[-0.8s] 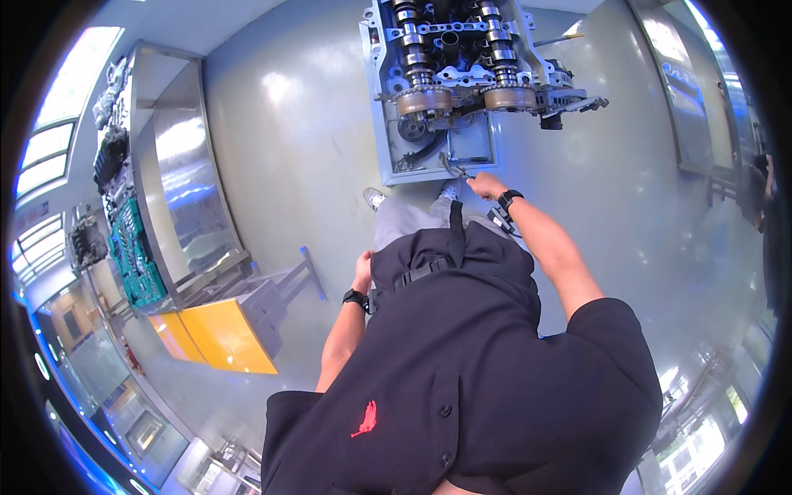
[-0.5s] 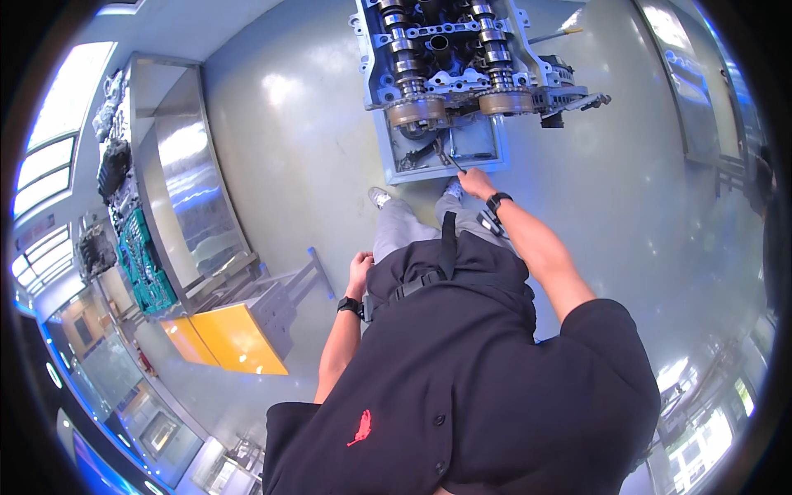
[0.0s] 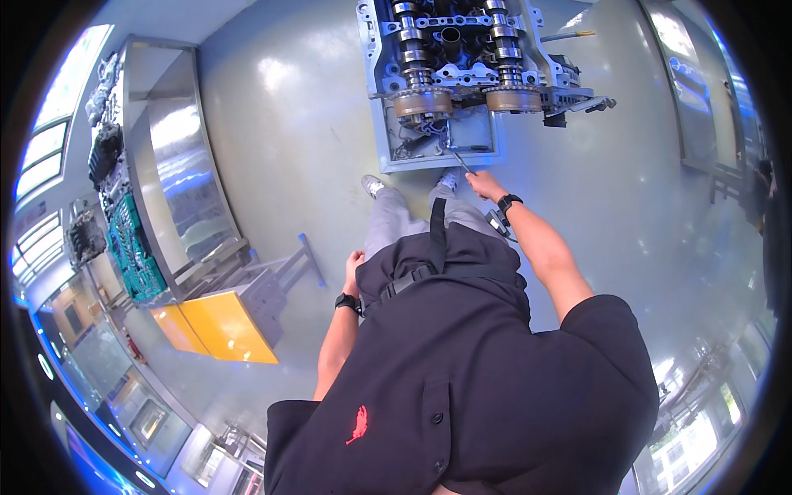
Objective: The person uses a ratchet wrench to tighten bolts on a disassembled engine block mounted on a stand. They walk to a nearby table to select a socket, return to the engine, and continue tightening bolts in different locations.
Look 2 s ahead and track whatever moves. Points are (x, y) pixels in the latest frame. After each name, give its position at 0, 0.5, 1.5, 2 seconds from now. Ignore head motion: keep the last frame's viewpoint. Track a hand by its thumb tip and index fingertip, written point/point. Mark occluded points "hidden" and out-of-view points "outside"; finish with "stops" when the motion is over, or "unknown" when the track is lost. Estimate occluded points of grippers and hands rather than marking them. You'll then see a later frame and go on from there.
metal ratchet wrench: (460, 160) (483, 194) (481, 246) (455, 198)
left hand: (366, 254)/(369, 253) (359, 239)/(364, 240) (350, 228)/(353, 226) (343, 235)/(350, 246)
right hand: (472, 176)/(478, 191) (489, 196)/(486, 212) (480, 252)/(477, 262) (456, 209)/(463, 217)

